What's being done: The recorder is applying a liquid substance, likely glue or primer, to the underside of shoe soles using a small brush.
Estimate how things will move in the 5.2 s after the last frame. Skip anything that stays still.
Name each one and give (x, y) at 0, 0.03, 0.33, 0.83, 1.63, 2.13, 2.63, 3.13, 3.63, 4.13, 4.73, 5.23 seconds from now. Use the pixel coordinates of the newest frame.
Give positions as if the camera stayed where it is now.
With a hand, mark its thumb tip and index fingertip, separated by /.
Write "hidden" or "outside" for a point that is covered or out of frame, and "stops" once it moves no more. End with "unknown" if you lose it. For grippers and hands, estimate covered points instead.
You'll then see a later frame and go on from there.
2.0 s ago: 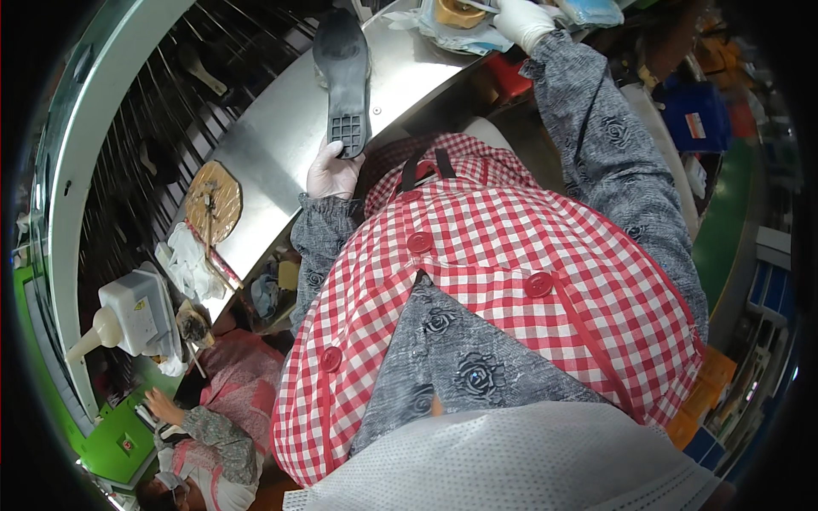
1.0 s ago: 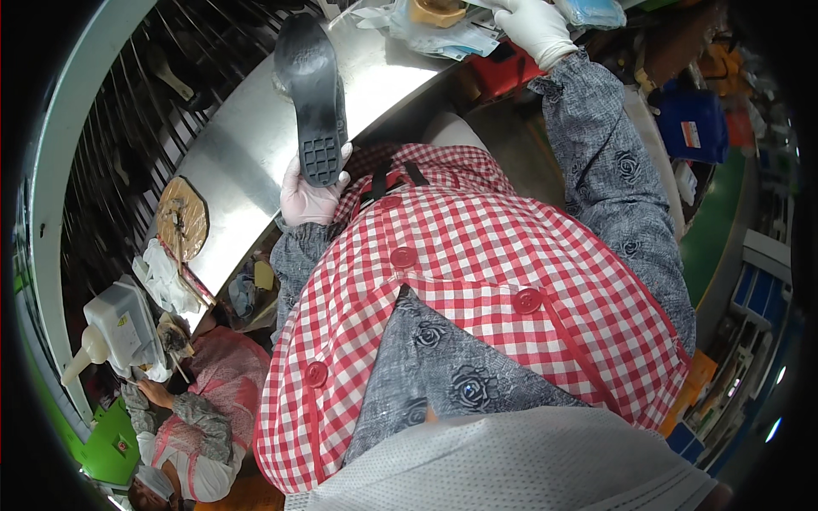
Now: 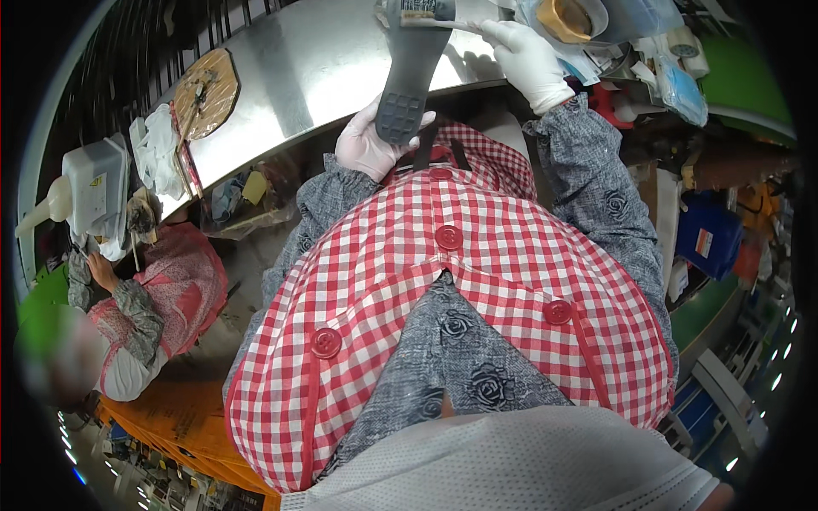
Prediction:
small white-handled brush: (444, 23) (441, 25) (445, 40) (456, 38) (498, 9) (459, 25) outside (422, 10) (456, 20) (603, 25) (495, 6) (425, 78)
large black shoe sole: (414, 57) (412, 56) (412, 50) (417, 41) (423, 72) (404, 77) (410, 71) (421, 64) (432, 51) outside (423, 4) (377, 10)
left hand: (371, 101)/(400, 86) (370, 98)/(398, 83) (373, 77)/(404, 60) (383, 80)/(408, 59) (375, 116)/(402, 100) (345, 123)/(375, 112) (342, 121)/(373, 111) (388, 116)/(413, 95) (401, 97)/(423, 76) (413, 29)/(436, 11) (391, 37)/(403, 4) (350, 38)/outside
right hand: (495, 36)/(476, 18) (495, 39)/(474, 21) (490, 50)/(477, 32) (482, 72)/(472, 48) (517, 43)/(509, 27) (502, 40)/(497, 24) (512, 7)/outside (459, 32)/(437, 9) (485, 50)/(465, 29) (614, 42)/(607, 27) (541, 45)/(515, 22) (489, 97)/(467, 68)

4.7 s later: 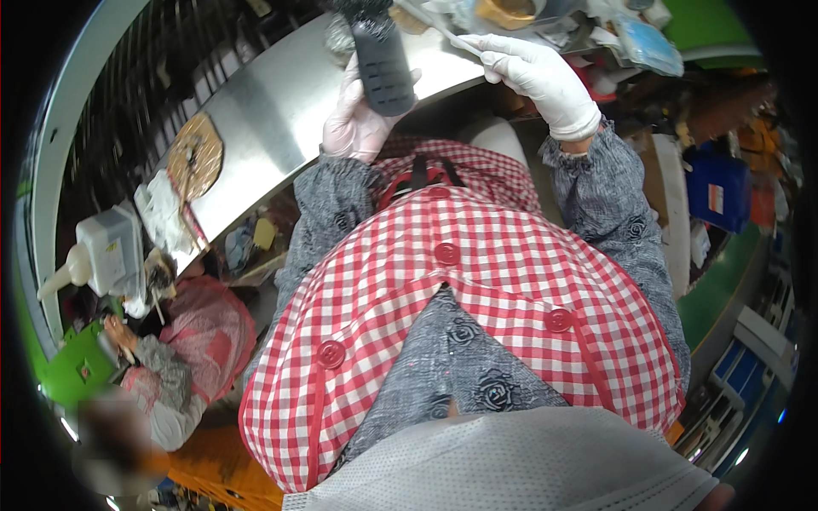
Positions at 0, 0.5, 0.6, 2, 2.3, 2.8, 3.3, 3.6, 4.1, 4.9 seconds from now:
small white-handled brush: (441, 29) (383, 117) (377, 65) (388, 36) (392, 33) (357, 105) (383, 118) (433, 58) (422, 73) (438, 67)
large black shoe sole: (376, 42) (331, 59) (342, 63) (340, 53) (331, 45) (341, 57) (350, 75) (358, 69) (368, 75) (285, 36)
left hand: (350, 82)/(360, 44) (311, 92)/(318, 47) (317, 94)/(325, 47) (305, 81)/(322, 48) (301, 81)/(316, 52) (297, 79)/(314, 63) (307, 85)/(339, 68) (323, 77)/(341, 57) (345, 92)/(368, 66) (364, 94)/(326, 38)
right hand: (492, 59)/(465, 40) (445, 124)/(417, 101) (442, 86)/(414, 61) (443, 61)/(420, 33) (436, 74)/(415, 49) (431, 106)/(397, 90) (447, 116)/(411, 104) (457, 86)/(446, 59) (452, 105)/(445, 86) (485, 104)/(468, 87)

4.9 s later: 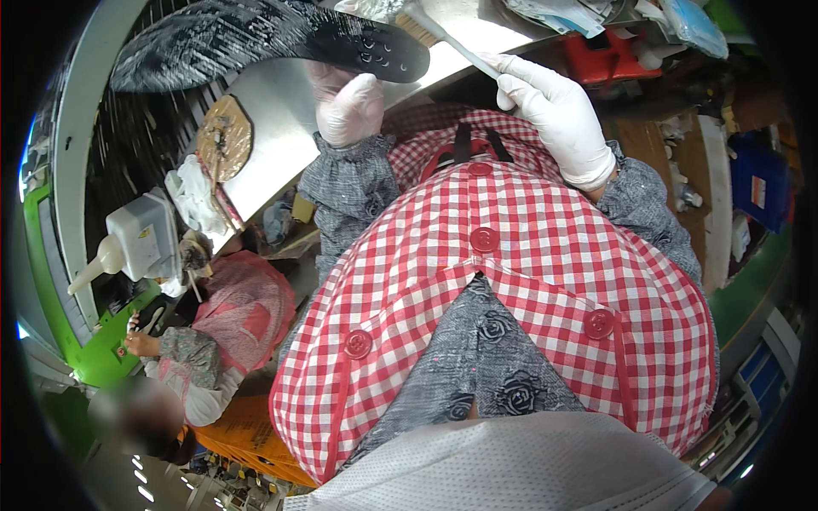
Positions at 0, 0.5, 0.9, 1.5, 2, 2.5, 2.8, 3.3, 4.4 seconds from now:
small white-handled brush: (451, 42) (447, 32) (460, 28) outside (533, 46) (538, 6) outside outside outside
large black shoe sole: (275, 34) (281, 52) (256, 62) (172, 94) hidden hidden hidden hidden hidden
left hand: (373, 80)/(321, 28) (386, 82)/(328, 34) (370, 75)/(302, 39) (213, 211)/(221, 37) unknown
right hand: (509, 81)/(490, 61) (505, 76)/(485, 60) (498, 59)/(476, 43) (576, 55)/(553, 20) (565, 100)/(546, 55) (547, 50)/(518, 10) (543, 16)/outside (536, 7)/outside (639, 3)/outside

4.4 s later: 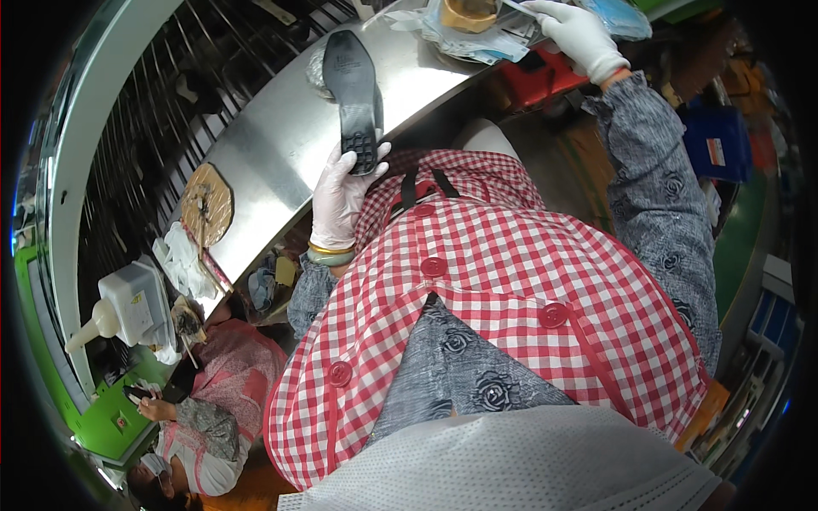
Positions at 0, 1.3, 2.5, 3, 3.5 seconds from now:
small white-handled brush: (518, 8) (365, 94) (384, 78) (403, 51) (383, 77)
black shoe sole: (354, 100) (348, 125) (353, 128) (355, 132) (361, 131)
left hand: (351, 150)/(359, 128) (329, 164)/(348, 144) (338, 172)/(356, 151) (330, 181)/(351, 165) (332, 182)/(353, 164)
right hand: (536, 15)/(528, 11) (408, 94)/(391, 82) (414, 96)/(401, 79) (415, 68)/(409, 56) (420, 70)/(407, 61)

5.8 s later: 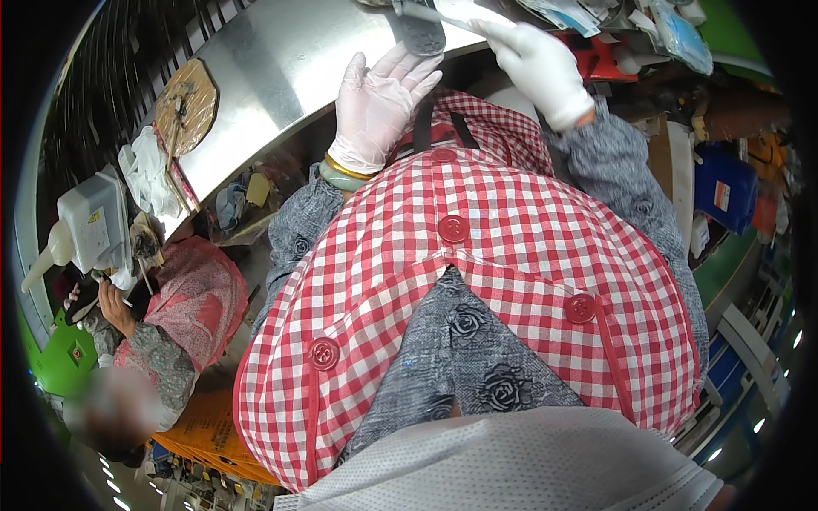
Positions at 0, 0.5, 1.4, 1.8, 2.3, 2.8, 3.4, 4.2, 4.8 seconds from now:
small white-handled brush: (447, 19) (426, 36) (468, 34) (455, 32) (414, 25) (420, 38) (629, 27) (624, 6) outside
black shoe sole: (418, 18) (425, 20) (407, 33) (406, 28) (392, 33) outside outside hidden hidden
left hand: (361, 52)/(412, 41) (368, 53)/(425, 40) (342, 52)/(393, 34) (343, 53)/(391, 37) (319, 72)/(370, 55) (296, 50)/(351, 23) (161, 62)/outside unknown
right hand: (492, 45)/(476, 23) (484, 43)/(460, 19) (495, 67)/(481, 40) (485, 68)/(476, 44) (467, 44)/(447, 23) (474, 55)/(452, 33) (620, 74)/(621, 42) (615, 49)/(614, 13) (650, 11)/outside

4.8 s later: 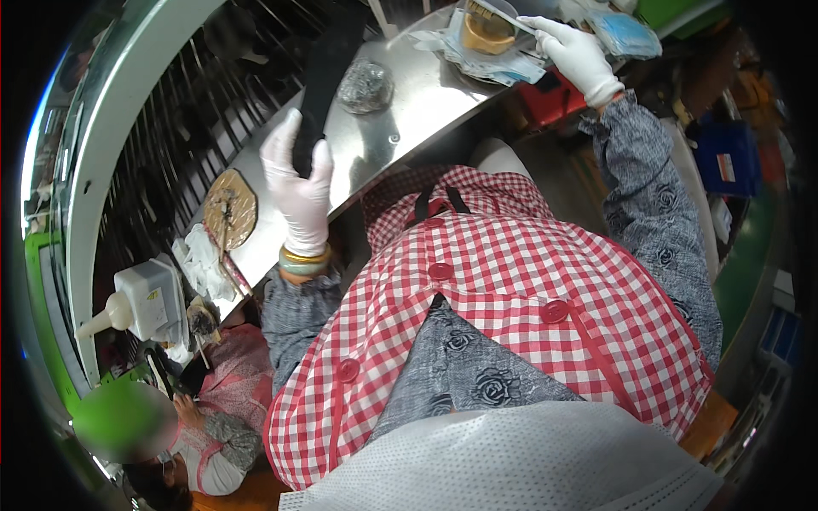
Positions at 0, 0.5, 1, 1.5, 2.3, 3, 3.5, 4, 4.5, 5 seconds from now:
small white-handled brush: (504, 15) (497, 33) (391, 87) (383, 135) (412, 82) (384, 94) (360, 106) (389, 84) (505, 35) (406, 97)
black shoe sole: (325, 83) (370, 114) (372, 133) (362, 139) (372, 137) (382, 133) (380, 129) (373, 101) (357, 88) (360, 113)
left hand: (323, 140)/(294, 112) (346, 164)/(369, 146) (351, 177)/(368, 159) (350, 169)/(365, 147) (355, 180)/(371, 161) (363, 184)/(383, 166) (376, 171)/(388, 147) (364, 138)/(377, 116) (352, 136)/(367, 117) (340, 158)/(371, 140)
right hand: (540, 37)/(526, 23) (525, 45)/(515, 35) (412, 90)/(394, 85) (415, 150)/(404, 136) (426, 94)/(419, 83) (415, 65)/(403, 58) (400, 104)/(378, 97) (434, 92)/(415, 79) (520, 36)/(507, 31) (441, 100)/(426, 91)

